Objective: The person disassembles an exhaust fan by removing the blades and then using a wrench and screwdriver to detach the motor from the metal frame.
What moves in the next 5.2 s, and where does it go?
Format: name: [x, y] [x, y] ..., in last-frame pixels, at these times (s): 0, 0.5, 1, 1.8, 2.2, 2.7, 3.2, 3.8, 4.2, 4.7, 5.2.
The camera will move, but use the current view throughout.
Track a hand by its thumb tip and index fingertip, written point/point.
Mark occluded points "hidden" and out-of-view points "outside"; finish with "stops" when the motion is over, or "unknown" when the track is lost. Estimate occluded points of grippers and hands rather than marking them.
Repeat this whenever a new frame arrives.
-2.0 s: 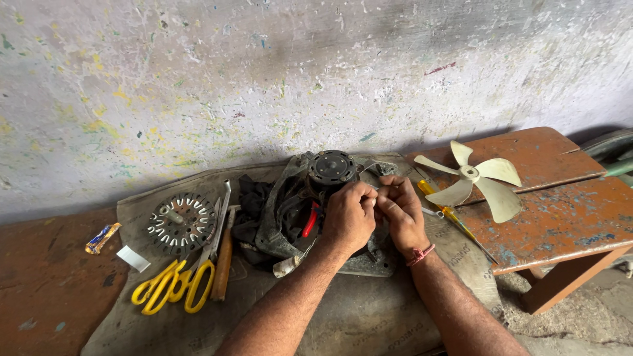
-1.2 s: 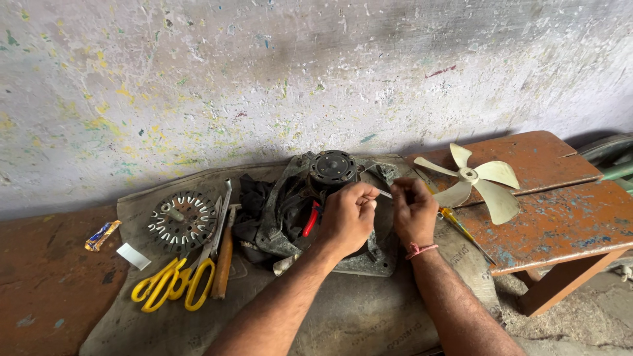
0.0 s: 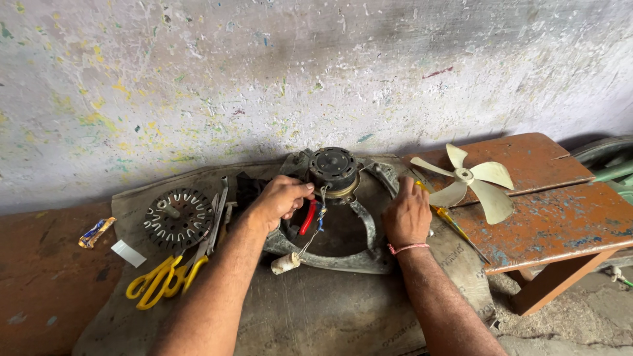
steel wrench: [405, 193] [431, 180] [418, 190] [384, 204] [369, 212] [369, 223] [372, 235] [370, 217] [359, 172] [381, 203] [371, 219]
left hand: [311, 189]/[311, 200] [306, 195]/[310, 204] [349, 215]/[351, 212] [358, 217]/[359, 208] [348, 217]/[355, 207] [348, 226]/[354, 204] [344, 230]/[351, 202] [343, 230]/[354, 207] stops
right hand: [400, 201]/[400, 184] [441, 186]/[436, 174] [417, 195]/[417, 186] [376, 206]/[366, 189] [365, 208]/[355, 193] [362, 222]/[353, 206] [352, 225]/[346, 208] [363, 211]/[347, 199] [354, 182]/[345, 180] [373, 211]/[355, 180] [355, 213]/[348, 200]

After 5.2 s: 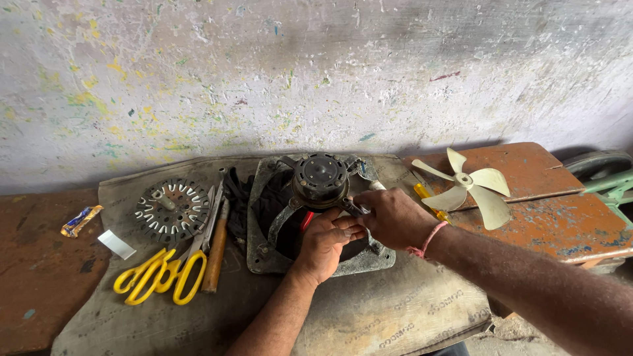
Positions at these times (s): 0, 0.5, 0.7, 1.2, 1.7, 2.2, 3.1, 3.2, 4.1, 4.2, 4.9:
steel wrench: [379, 222] [374, 245] [378, 245] [382, 218] [372, 173] [388, 216] hidden hidden hidden hidden hidden
left hand: [347, 234]/[359, 210] [348, 233]/[357, 207] [348, 232]/[355, 212] [345, 233]/[357, 206] [347, 232]/[360, 208] [348, 228]/[356, 202] [344, 228]/[355, 207] [344, 229]/[356, 207] [341, 213]/[350, 210] stops
right hand: [361, 215]/[354, 201] [349, 213]/[352, 213] [355, 210]/[352, 221] [361, 208]/[367, 214] [364, 182]/[362, 170] [385, 209]/[385, 207] [345, 203]/[347, 195] [346, 204]/[349, 196] [345, 204]/[349, 196] [346, 203]/[350, 195] [350, 199]/[349, 195]

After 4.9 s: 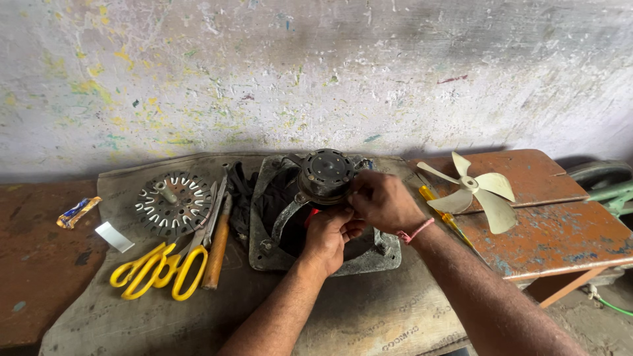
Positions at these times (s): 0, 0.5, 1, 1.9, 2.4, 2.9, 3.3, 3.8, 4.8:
left hand: [349, 209]/[356, 209] [349, 209]/[356, 209] [349, 214]/[357, 210] [349, 219]/[356, 211] stops

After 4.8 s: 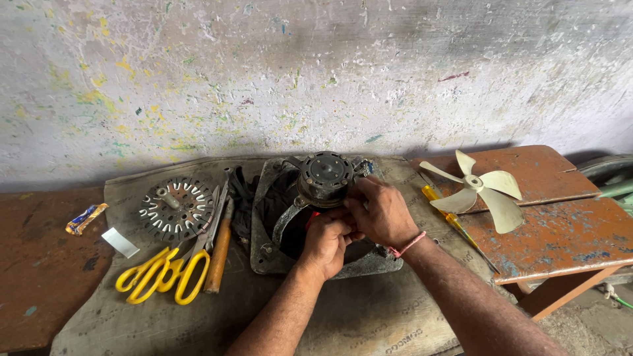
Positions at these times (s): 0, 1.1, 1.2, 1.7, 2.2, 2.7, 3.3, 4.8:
left hand: [348, 224]/[356, 212] [349, 223]/[356, 213] [348, 224]/[355, 212] [349, 224]/[357, 211] [348, 215]/[357, 213] [346, 212]/[354, 212] [346, 212]/[354, 212] [347, 212]/[345, 202]
right hand: [349, 203]/[355, 198] [344, 201]/[358, 198] [343, 201]/[356, 197] [353, 204]/[352, 198] [370, 199]/[365, 191] [367, 217]/[350, 198] [362, 228]/[352, 202] [359, 211]/[357, 204]

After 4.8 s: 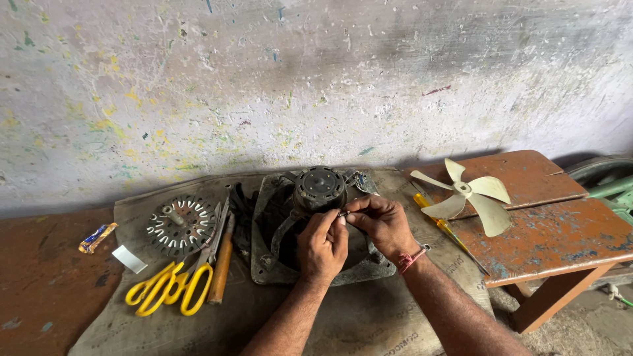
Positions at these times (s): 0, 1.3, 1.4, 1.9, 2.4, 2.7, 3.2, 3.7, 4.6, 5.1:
steel wrench: [419, 244] [419, 244] [419, 244] [419, 244] [419, 244] [403, 233] [379, 215] [386, 220] [402, 206] [455, 198]
left hand: [340, 219]/[338, 210] [340, 221]/[341, 210] [341, 221]/[341, 210] [343, 221]/[343, 212] [343, 223]/[343, 212] [343, 221]/[342, 207] [342, 224]/[338, 212] [297, 201]/[290, 195] [303, 205]/[302, 218] [320, 206]/[323, 219]
right hand: [352, 218]/[350, 211] [347, 204]/[351, 206] [345, 208]/[346, 202] [346, 205]/[345, 198] [347, 207]/[345, 202] [348, 203]/[348, 200] [367, 211]/[367, 204] [390, 221]/[391, 217] [405, 211]/[409, 212] [453, 205]/[448, 210]

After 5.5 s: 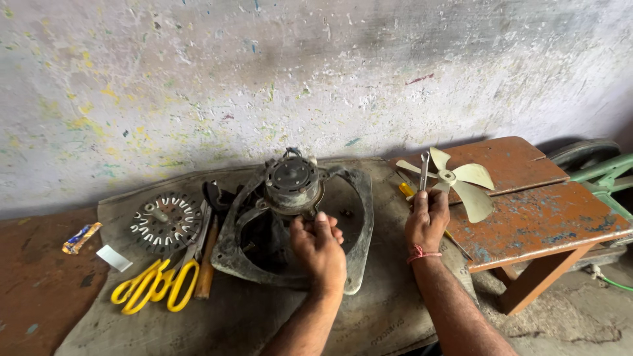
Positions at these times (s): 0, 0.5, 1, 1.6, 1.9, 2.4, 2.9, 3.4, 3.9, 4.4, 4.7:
steel wrench: [422, 185] [403, 188] [356, 210] [347, 216] [345, 226] [347, 238] [357, 239] [334, 173] [360, 215] [348, 226] [346, 229]
left hand: [324, 214]/[323, 216] [336, 209]/[330, 206] [328, 222]/[323, 209] [327, 225]/[324, 209] [324, 225]/[324, 210] [318, 230]/[324, 209] stops
right hand: [424, 190]/[421, 194] [397, 195]/[403, 189] [353, 205]/[338, 181] [343, 216]/[324, 198] [334, 226]/[322, 212] [328, 230]/[322, 223] [340, 230]/[338, 221] [334, 180]/[334, 172] [360, 214]/[339, 189] [341, 224]/[342, 212] [336, 229]/[332, 196]

